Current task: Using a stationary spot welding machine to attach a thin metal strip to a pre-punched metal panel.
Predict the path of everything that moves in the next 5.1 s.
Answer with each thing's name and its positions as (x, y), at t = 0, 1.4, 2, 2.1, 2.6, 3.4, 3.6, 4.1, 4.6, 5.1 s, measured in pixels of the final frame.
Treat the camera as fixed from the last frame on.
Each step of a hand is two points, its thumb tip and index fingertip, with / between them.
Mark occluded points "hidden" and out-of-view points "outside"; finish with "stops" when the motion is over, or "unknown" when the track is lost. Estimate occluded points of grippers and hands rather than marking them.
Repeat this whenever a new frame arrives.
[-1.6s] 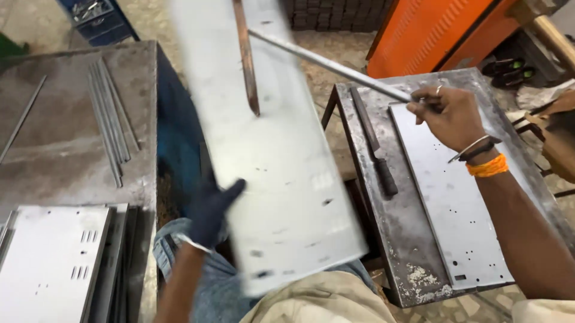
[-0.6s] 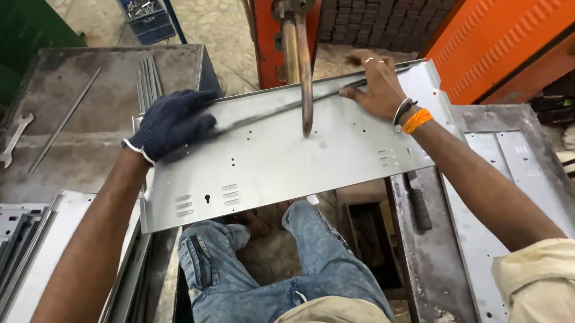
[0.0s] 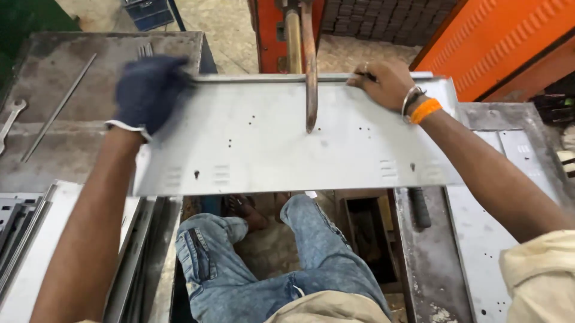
pre-punched grey metal panel: (296, 135) (304, 137) (300, 126) (301, 125) (304, 128) (305, 128) (305, 129) (312, 131) (305, 132) (307, 130)
long metal spacer bar: (310, 78) (344, 83) (325, 71) (325, 71) (326, 73) (318, 70) (315, 71) (323, 68) (310, 72) (309, 72)
thin metal strip: hidden hidden hidden hidden hidden (220, 116) (272, 104) (314, 76) stops
left hand: (186, 80)/(186, 65) (196, 162)/(189, 165) (198, 169)/(183, 163) (207, 169)/(201, 166) (172, 148)/(179, 146) (104, 166)/(109, 145) (157, 137)/(157, 119) (209, 112)/(196, 102) (183, 93)/(183, 87) (184, 90)/(186, 83)
right hand: (349, 81)/(358, 78) (378, 101)/(384, 96) (360, 78)/(364, 75) (360, 80)/(365, 76) (360, 79)/(366, 74) (346, 68)/(353, 64) (344, 67)/(352, 64) (344, 74)/(349, 60) (346, 73)/(353, 65) (346, 74)/(345, 64)

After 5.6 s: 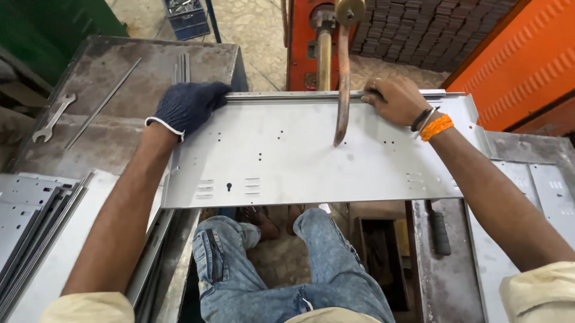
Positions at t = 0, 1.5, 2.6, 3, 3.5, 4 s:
pre-punched grey metal panel: (323, 150) (342, 196) (417, 192) (442, 196) (377, 196) (290, 189)
long metal spacer bar: (334, 94) (358, 131) (432, 131) (445, 129) (393, 132) (315, 130)
thin metal strip: (334, 99) (357, 136) (430, 136) (444, 134) (392, 136) (313, 135)
left hand: (218, 99)/(226, 89) (232, 145)/(242, 131) (316, 109)/(318, 96) (310, 108)/(320, 95) (284, 137)/(278, 127) (212, 134)/(203, 123)
right hand: (367, 97)/(371, 96) (384, 138)/(399, 139) (436, 138)/(473, 143) (451, 140)/(486, 143) (400, 140)/(422, 141) (378, 133)/(395, 144)

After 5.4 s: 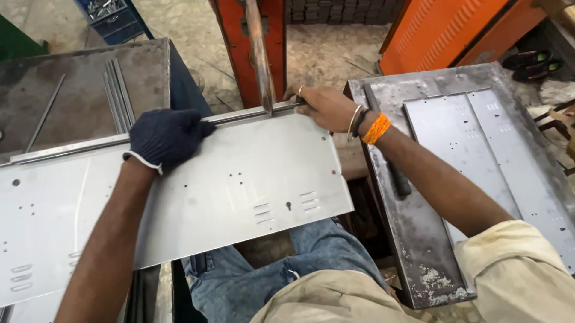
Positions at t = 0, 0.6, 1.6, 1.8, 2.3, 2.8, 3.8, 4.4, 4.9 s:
pre-punched grey metal panel: (162, 199) (157, 195) (262, 249) (268, 245) (278, 254) (167, 284) (41, 287) stops
pre-punched grey metal panel: (463, 175) (463, 175) (463, 175) (463, 175) (463, 175) (463, 175) (463, 175) (543, 179) outside
long metal spacer bar: (162, 133) (162, 129) (256, 199) (261, 198) (283, 201) (335, 190) (380, 192) (440, 208) (492, 222)
thin metal strip: (162, 138) (162, 134) (256, 204) (261, 203) (275, 208) (75, 314) hidden hidden hidden
left hand: (210, 127)/(196, 128) (205, 128)/(189, 129) (286, 193)/(276, 188) (286, 207)/(277, 186) (291, 213)/(285, 192) (112, 255)/(117, 241) (388, 207)/(391, 199) (411, 220)/(411, 215) (423, 215)/(424, 194)
right hand: (300, 111)/(292, 96) (303, 105)/(291, 101) (323, 188)/(319, 165) (324, 190)/(324, 168) (320, 198)/(319, 185) (374, 206)/(376, 204) (386, 218)/(392, 215) (438, 202)/(452, 203) (468, 194)/(467, 201)

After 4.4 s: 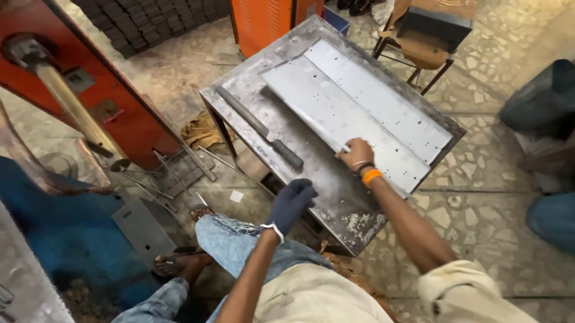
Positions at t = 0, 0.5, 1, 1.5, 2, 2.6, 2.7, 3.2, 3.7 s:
pre-punched grey metal panel: (334, 121) (323, 154) (180, 175) (90, 241) (72, 237) (116, 215) (113, 212) (125, 205) (129, 201)
long metal spacer bar: (328, 163) (372, 149) (232, 84) (218, 124) (144, 138) (94, 135) (94, 135) (134, 130) (136, 136)
left hand: (309, 189)/(311, 183) (314, 181)/(308, 161) (190, 235)/(178, 210) (105, 297)/(89, 272) (22, 297)/outside outside outside (35, 286)/outside (63, 277)/(39, 277)
right hand: (335, 153)/(346, 146) (343, 138)/(347, 143) (248, 142)/(248, 118) (237, 133)/(235, 141) (142, 145)/(145, 132) (105, 130)/(119, 122) (107, 129)/(118, 122) (137, 134)/(148, 125) (145, 140)/(154, 131)

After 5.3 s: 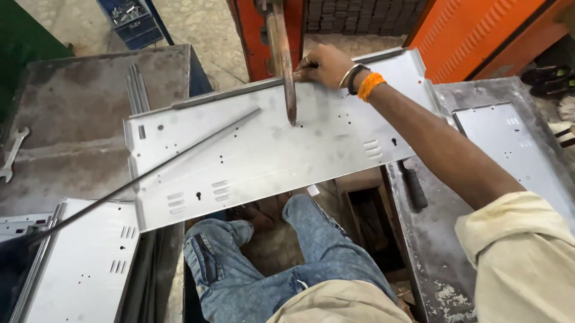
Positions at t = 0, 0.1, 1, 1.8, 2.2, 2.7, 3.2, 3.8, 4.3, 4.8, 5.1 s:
pre-punched grey metal panel: (283, 144) (287, 144) (289, 138) (295, 136) (295, 137) (290, 141) (287, 146) (304, 178) (346, 165) (360, 163) (392, 160)
long metal spacer bar: (287, 79) (289, 80) (292, 78) (285, 78) (287, 80) (289, 79) (287, 80) (305, 115) (347, 104) (359, 103) (388, 101)
thin metal strip: hidden (166, 162) (289, 84) (287, 85) (289, 86) (289, 84) (287, 85) (305, 119) (347, 108) (359, 108) (388, 106)
right hand: (296, 77)/(300, 71) (295, 78)/(298, 72) (305, 80)/(306, 77) (299, 81)/(305, 78) (297, 83)/(312, 85) (312, 79)/(320, 73) (316, 78)/(331, 81) (337, 107)/(353, 108) (365, 107)/(394, 106) (376, 111)/(405, 111) (401, 106)/(434, 105)

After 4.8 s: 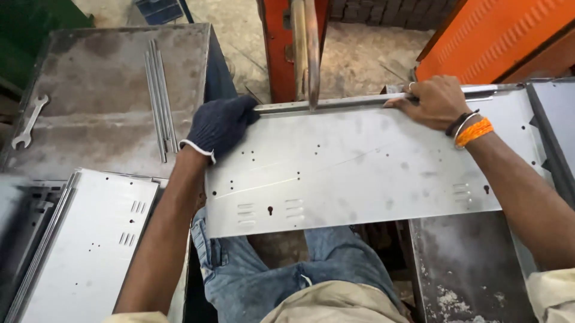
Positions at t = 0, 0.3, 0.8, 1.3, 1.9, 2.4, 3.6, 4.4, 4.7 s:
pre-punched grey metal panel: (368, 163) (403, 163) (427, 159) (285, 169) (244, 170) (244, 181) (191, 196) (252, 232) (257, 232)
long metal spacer bar: (373, 99) (404, 99) (425, 93) (294, 99) (247, 109) (233, 118) (190, 125) (258, 187) (262, 188)
thin metal strip: (373, 104) (403, 104) (424, 99) (294, 104) (246, 113) (233, 122) (189, 130) (257, 191) (262, 193)
left hand: (255, 114)/(255, 108) (275, 84)/(273, 62) (288, 78)/(295, 54) (181, 125)/(172, 117) (277, 113)/(276, 97) (279, 116)/(274, 113) (226, 129)/(217, 127) (283, 189)/(277, 176) (282, 198)/(277, 177)
right hand: (390, 109)/(421, 111) (417, 105)/(453, 106) (439, 97)/(473, 95) (357, 101)/(362, 92) (328, 102)/(335, 100) (330, 109)/(342, 110) (337, 105)/(323, 81) (330, 187)/(330, 161) (325, 185)/(327, 164)

